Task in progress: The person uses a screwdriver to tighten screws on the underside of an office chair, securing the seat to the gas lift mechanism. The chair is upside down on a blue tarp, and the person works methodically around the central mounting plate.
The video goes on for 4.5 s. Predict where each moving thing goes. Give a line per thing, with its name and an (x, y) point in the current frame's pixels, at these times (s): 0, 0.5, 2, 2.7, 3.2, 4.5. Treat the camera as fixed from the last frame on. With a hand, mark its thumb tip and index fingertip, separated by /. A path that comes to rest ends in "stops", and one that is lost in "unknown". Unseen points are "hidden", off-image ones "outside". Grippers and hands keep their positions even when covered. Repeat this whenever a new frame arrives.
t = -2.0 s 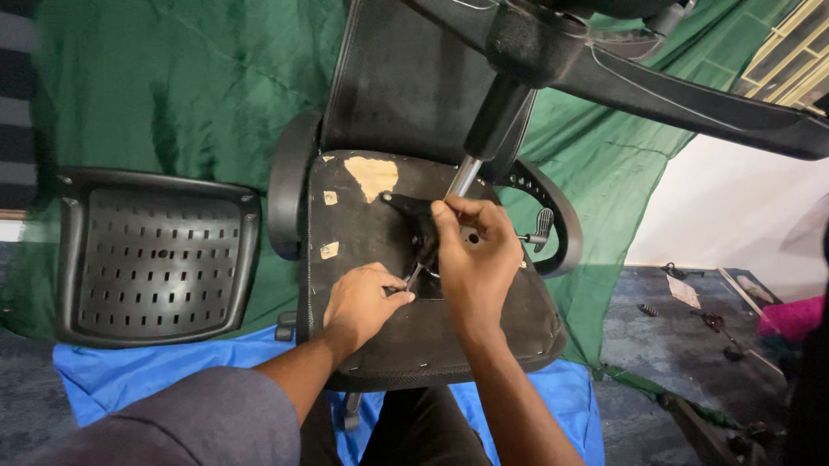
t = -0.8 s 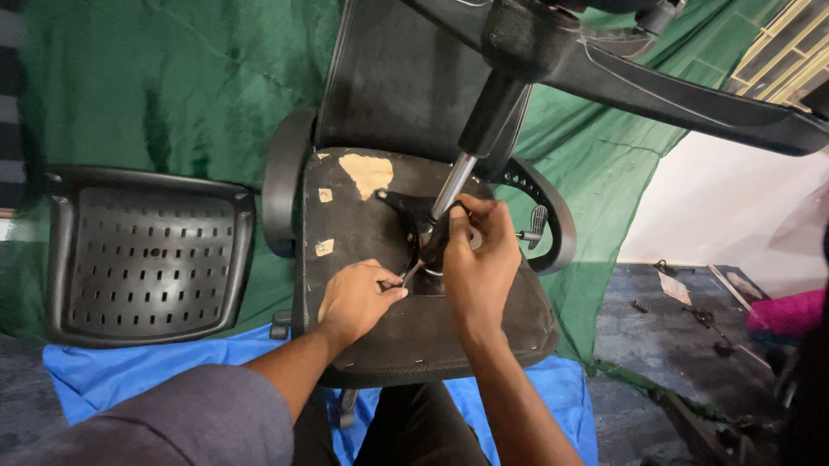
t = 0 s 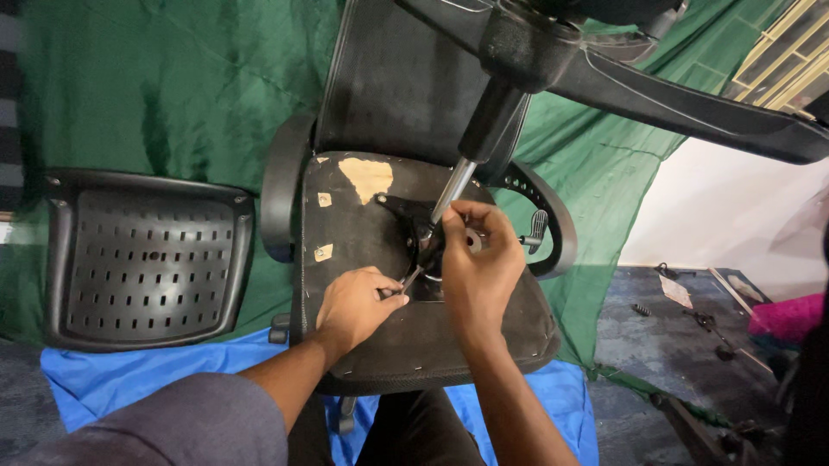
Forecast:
right hand: (449, 210)/(454, 209) (453, 210)/(458, 203) (433, 205)/(446, 207) (425, 210)/(432, 207) (435, 204)/(444, 204) (425, 211)/(431, 206)

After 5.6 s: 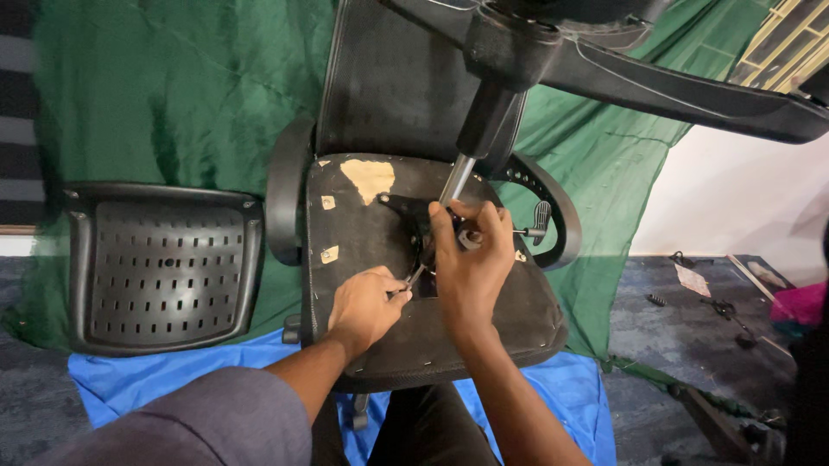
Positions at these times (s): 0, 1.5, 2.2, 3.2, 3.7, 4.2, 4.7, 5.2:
black-handled screwdriver: (427, 252) (420, 250) (431, 248) (504, 246) (514, 254) (483, 256) stops
black office chair with worn seat underside: (442, 211) (442, 211) (442, 211) (424, 217) (431, 214) (420, 219) stops
left hand: (407, 294)/(405, 290) (412, 296)/(404, 291) (414, 292)/(405, 284) (361, 272)/(363, 268) (446, 355)/(433, 318) (465, 300)/(463, 292) (463, 294)/(462, 290) (456, 303)/(449, 304)
right hand: (437, 210)/(454, 213) (419, 213)/(434, 202) (435, 205)/(452, 199) (539, 210)/(548, 201) (549, 221)/(551, 204) (495, 234)/(504, 215) (490, 234)/(495, 215) (497, 227)/(505, 223)

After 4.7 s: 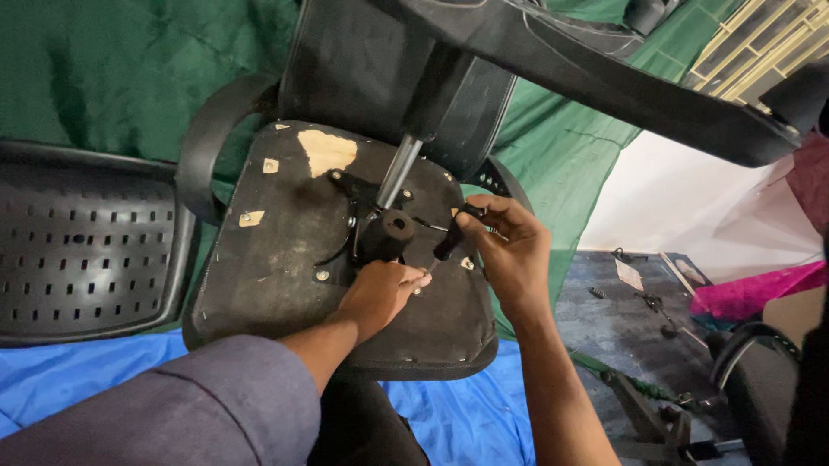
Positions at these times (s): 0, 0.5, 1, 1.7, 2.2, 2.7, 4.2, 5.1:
black-handled screwdriver: (448, 243) (452, 243) (462, 246) (460, 248) (459, 251) (456, 251) (469, 248) (465, 247)
left hand: (429, 279)/(427, 274) (419, 288)/(412, 289) (426, 286)/(422, 284) (422, 289)/(415, 288) (424, 288)/(416, 288) (424, 291)/(409, 290) (423, 289)/(416, 283) (422, 290)/(411, 287)
right hand: (463, 219)/(468, 201) (472, 213)/(479, 209) (492, 213)/(495, 210) (496, 204)/(495, 200) (491, 216)/(494, 206) (486, 219)/(491, 208) (509, 214)/(511, 209) (495, 216)/(501, 212)

